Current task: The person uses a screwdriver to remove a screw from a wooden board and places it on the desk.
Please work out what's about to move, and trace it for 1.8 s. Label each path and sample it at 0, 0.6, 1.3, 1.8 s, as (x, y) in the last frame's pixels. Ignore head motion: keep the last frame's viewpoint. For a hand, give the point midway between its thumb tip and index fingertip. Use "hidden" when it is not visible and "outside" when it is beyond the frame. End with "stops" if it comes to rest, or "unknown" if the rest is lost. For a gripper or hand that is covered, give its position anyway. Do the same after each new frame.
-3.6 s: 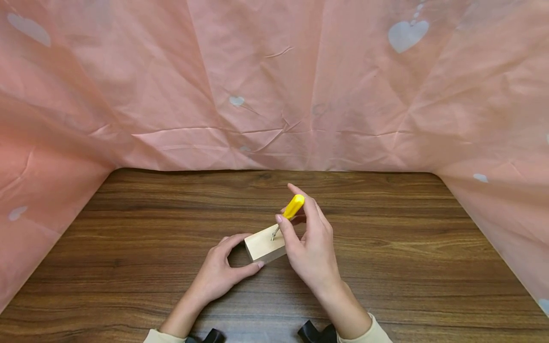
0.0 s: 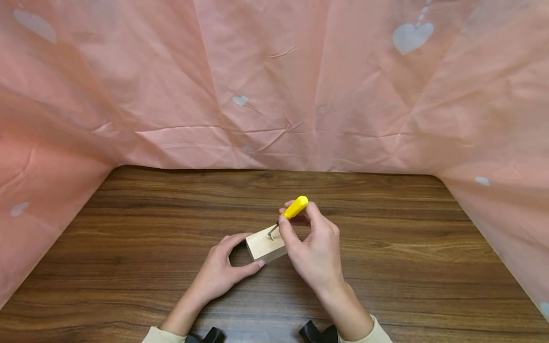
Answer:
yellow-handled screwdriver: (288, 214) (288, 216) (288, 220) (342, 238)
right hand: (287, 216) (288, 214) (290, 213) (344, 227)

